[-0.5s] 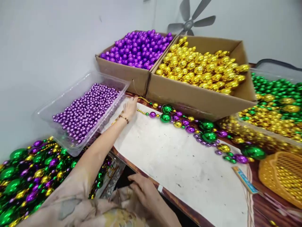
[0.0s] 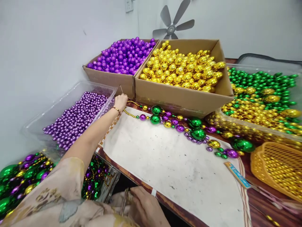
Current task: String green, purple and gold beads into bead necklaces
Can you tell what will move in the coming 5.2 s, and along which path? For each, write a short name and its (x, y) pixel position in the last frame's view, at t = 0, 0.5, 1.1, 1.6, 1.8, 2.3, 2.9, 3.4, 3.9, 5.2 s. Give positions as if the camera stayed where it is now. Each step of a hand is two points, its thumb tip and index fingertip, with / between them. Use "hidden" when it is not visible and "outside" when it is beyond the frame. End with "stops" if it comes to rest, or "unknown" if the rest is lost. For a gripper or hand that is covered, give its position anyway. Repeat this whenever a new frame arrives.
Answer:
thin white thread: (122, 92) (150, 155) outside outside (226, 215) (228, 219) (216, 199) (205, 185) (209, 186) outside
left hand: (124, 98)/(125, 100) (146, 153)/(147, 158) (166, 185)/(162, 187) outside (211, 199)/(204, 202) (221, 218)/(221, 226) (218, 197)/(211, 197) (201, 187)/(205, 183) (208, 184)/(207, 184) outside
right hand: (136, 197)/(128, 195) (149, 164)/(142, 152) outside outside outside (237, 223)/outside outside outside outside outside

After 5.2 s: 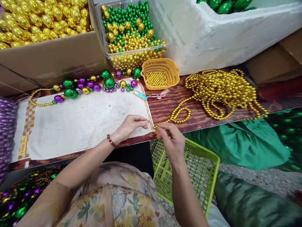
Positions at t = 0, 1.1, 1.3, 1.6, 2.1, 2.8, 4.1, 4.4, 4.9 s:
thin white thread: (149, 122) (155, 117) (154, 116) (155, 116) (156, 114) stops
left hand: (151, 123)/(149, 122) (158, 122)/(159, 119) (155, 118)/(156, 121) (155, 118)/(153, 123) (158, 116)/(153, 120) (159, 119)/(156, 121) (159, 117)/(155, 120) (157, 113)/(155, 117) (158, 115)/(154, 117)
right hand: (158, 128)/(155, 127) (157, 122)/(152, 113) (158, 123)/(151, 113) (157, 119)/(154, 120) (164, 116)/(164, 112) (157, 115)/(156, 118) (156, 122)/(152, 124) (162, 115)/(159, 118) (158, 116)/(156, 122)

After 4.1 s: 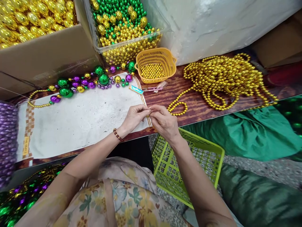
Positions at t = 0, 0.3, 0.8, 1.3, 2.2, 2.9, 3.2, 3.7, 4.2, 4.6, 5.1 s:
right hand: (152, 116)/(148, 118) (157, 109)/(155, 112) (153, 110)/(152, 116) (151, 113)/(150, 116) (151, 110)/(148, 113) (151, 112)/(147, 112) (155, 108)/(151, 113) (152, 110)/(153, 114) (156, 107)/(155, 108) (152, 113)/(148, 113) (151, 113)/(151, 115)

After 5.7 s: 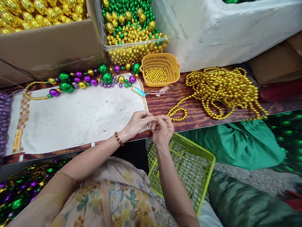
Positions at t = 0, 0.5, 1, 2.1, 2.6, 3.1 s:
long strand of small gold beads: (177, 105) (177, 106) (178, 106) hidden (166, 112) (166, 116)
thin white thread: (156, 118) (157, 118) (159, 119) (119, 81) (75, 107) (121, 118)
left hand: (160, 117)/(152, 123) (157, 117)/(153, 121) (160, 121)/(156, 126) (15, 56)/(17, 56) (22, 87)/(17, 85) (120, 112)/(118, 121)
right hand: (159, 117)/(159, 120) (160, 117)/(158, 117) (177, 113)/(172, 119) unknown

